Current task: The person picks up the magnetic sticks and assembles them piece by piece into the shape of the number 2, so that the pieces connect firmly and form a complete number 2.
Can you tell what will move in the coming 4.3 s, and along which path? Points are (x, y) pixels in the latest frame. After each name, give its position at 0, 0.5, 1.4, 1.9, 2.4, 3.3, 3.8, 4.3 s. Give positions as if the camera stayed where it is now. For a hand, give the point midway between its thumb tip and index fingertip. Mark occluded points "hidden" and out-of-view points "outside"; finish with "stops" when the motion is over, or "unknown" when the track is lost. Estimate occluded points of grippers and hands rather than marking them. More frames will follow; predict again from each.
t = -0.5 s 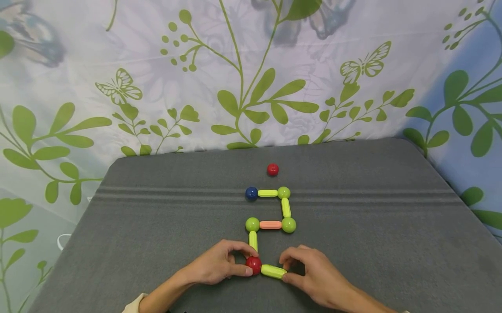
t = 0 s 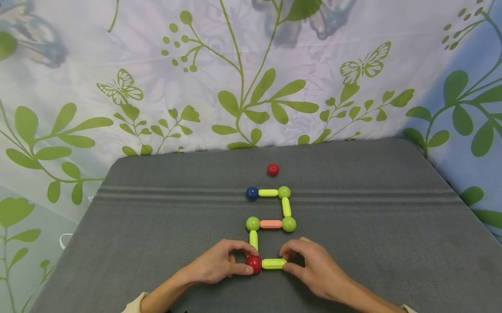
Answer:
right hand: (284, 265) (284, 264) (286, 258) (282, 208) (280, 176) (277, 169) stops

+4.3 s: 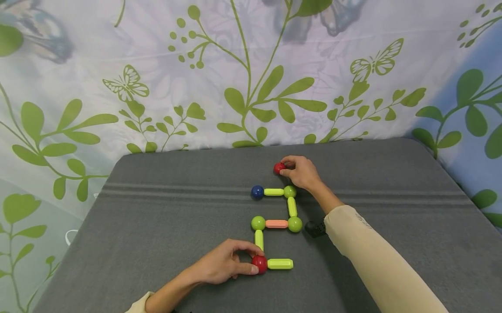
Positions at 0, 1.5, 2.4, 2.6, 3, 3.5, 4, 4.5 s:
red magnetic ball: (280, 169) (280, 172) (286, 184) (286, 191) (285, 203) (283, 221) (293, 241) (303, 259)
right hand: (285, 167) (284, 172) (291, 186) (290, 193) (289, 206) (288, 224) (297, 244) (305, 263)

